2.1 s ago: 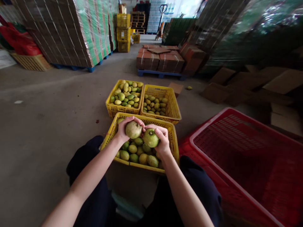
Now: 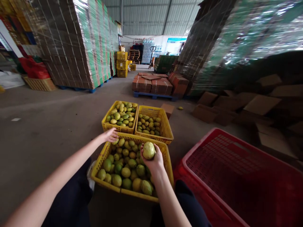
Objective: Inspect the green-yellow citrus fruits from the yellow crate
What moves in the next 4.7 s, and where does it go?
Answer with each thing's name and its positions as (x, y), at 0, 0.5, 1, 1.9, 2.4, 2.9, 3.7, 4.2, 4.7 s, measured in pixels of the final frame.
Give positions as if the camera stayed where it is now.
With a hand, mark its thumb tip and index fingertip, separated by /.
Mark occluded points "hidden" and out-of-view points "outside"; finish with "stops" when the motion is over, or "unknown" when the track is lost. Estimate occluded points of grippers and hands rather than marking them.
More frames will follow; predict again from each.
green-yellow citrus fruit: (149, 150) (143, 153) hidden hidden hidden hidden hidden hidden hidden
green citrus fruit: (141, 170) (141, 170) (141, 170) (141, 170) (130, 145) (118, 140) (98, 133) (93, 129) (90, 128)
left hand: (116, 128)/(118, 134) (125, 153)/(123, 159) (117, 157)/(115, 154) (116, 160)/(114, 157) (121, 157)/(119, 146) (124, 136)/(126, 132) (99, 127)/(102, 126) (93, 128)/(98, 127) (91, 128)/(96, 127)
right hand: (151, 144)/(149, 142) (144, 144)/(143, 145) unknown

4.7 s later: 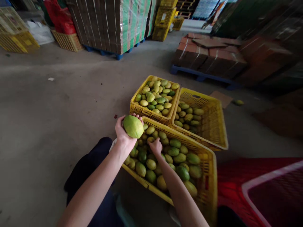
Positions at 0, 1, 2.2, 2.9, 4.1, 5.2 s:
green citrus fruit: (133, 126) (185, 168) (175, 161) (166, 145) (171, 165) (197, 169)
yellow citrus fruit: hidden hidden (197, 170) (186, 158) (183, 150) (178, 159)
left hand: (125, 115)/(132, 115) (181, 150)/(190, 161) (175, 139)/(182, 151) (163, 129)/(167, 137) (185, 148)/(188, 149) (174, 143)/(186, 152)

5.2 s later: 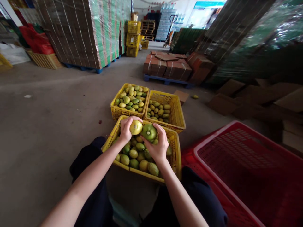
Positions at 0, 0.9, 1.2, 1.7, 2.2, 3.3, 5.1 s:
green citrus fruit: (149, 132) (149, 134) (152, 130) (154, 133) (154, 133) (154, 136) (150, 135)
left hand: (131, 116)/(141, 123) (133, 118)/(137, 120) (134, 116)/(139, 117) (135, 115)/(139, 117) (134, 117)/(141, 119) (135, 117)/(144, 118) (132, 119)/(139, 120)
right hand: (142, 135)/(152, 125) (151, 127)/(148, 128) (155, 125)/(153, 123) (157, 124)/(154, 125) (158, 125)/(155, 126) (158, 126)/(154, 127) (153, 129)/(150, 128)

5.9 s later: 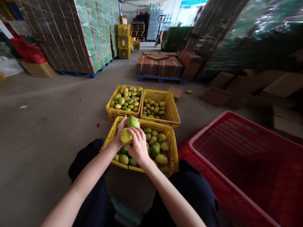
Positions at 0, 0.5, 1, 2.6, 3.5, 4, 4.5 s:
green citrus fruit: (133, 123) (127, 127) (130, 128) hidden hidden hidden hidden
yellow citrus fruit: (126, 136) (140, 130) hidden (155, 130) (151, 123) (150, 120) hidden
left hand: (127, 118)/(132, 119) (126, 116)/(125, 120) (128, 119)/(130, 121) (126, 99)/(125, 102) (118, 147)/(121, 148) (121, 152)/(120, 148) (122, 147)/(122, 143)
right hand: (126, 140)/(126, 128) (136, 133)/(142, 124) unknown

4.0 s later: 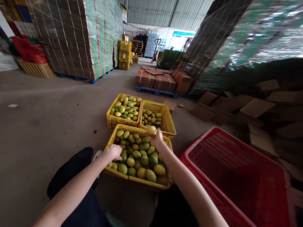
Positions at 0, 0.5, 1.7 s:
right hand: (155, 129)/(152, 130) (139, 159)/(143, 152) (155, 165)/(155, 155)

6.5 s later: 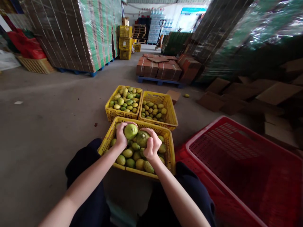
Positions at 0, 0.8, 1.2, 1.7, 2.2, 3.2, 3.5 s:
light green citrus fruit: (131, 131) (130, 131) (130, 131) (135, 127) (134, 127) (135, 124) (131, 124)
dark green citrus fruit: (143, 138) (141, 138) (141, 138) (146, 131) (148, 129) (147, 131) (147, 131)
left hand: (126, 124)/(133, 126) (126, 123)/(131, 128) (125, 123)/(131, 127) (134, 121)/(134, 123) (131, 116)/(132, 118) (133, 115)/(135, 118) (127, 116)/(132, 117)
right hand: (149, 137)/(140, 130) (147, 137)/(140, 130) (147, 136)/(139, 130) (152, 123)/(147, 121) (152, 122)/(150, 123) unknown

